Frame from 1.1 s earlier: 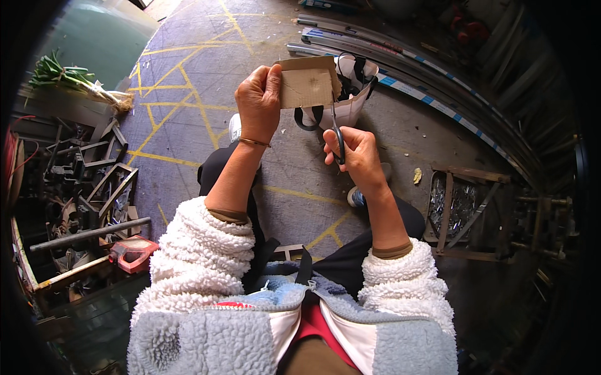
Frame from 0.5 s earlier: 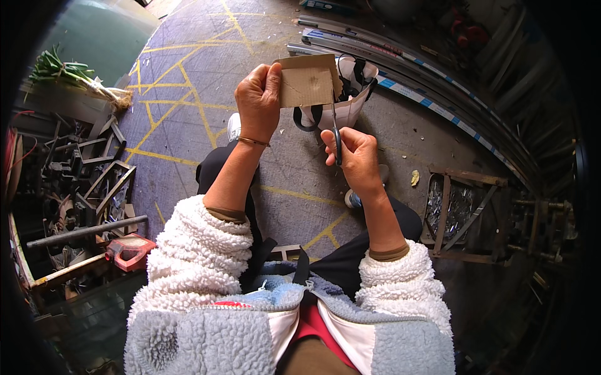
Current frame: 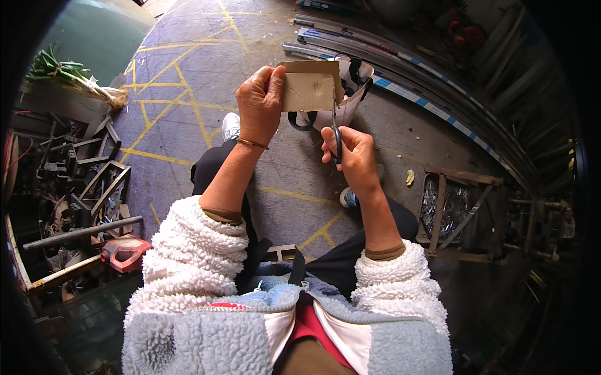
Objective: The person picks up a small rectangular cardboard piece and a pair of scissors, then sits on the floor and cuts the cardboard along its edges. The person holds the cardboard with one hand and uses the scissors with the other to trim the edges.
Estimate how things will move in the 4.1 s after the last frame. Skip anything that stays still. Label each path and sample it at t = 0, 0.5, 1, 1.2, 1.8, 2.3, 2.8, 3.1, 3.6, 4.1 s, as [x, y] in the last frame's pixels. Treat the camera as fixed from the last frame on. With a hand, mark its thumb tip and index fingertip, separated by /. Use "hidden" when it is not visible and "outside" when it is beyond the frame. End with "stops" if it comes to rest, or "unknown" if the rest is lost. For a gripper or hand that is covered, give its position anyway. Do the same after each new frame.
black-handled scissors: [336, 133] [339, 130] [342, 127] [342, 126] [345, 124] [345, 124] [339, 125] [334, 129] stops
right hand: [323, 133]/[321, 144] [324, 130]/[323, 145] [328, 127]/[326, 143] [331, 125]/[326, 142] [332, 125]/[328, 142] [333, 122]/[328, 138] [331, 126]/[328, 149] [328, 129]/[324, 153] stops

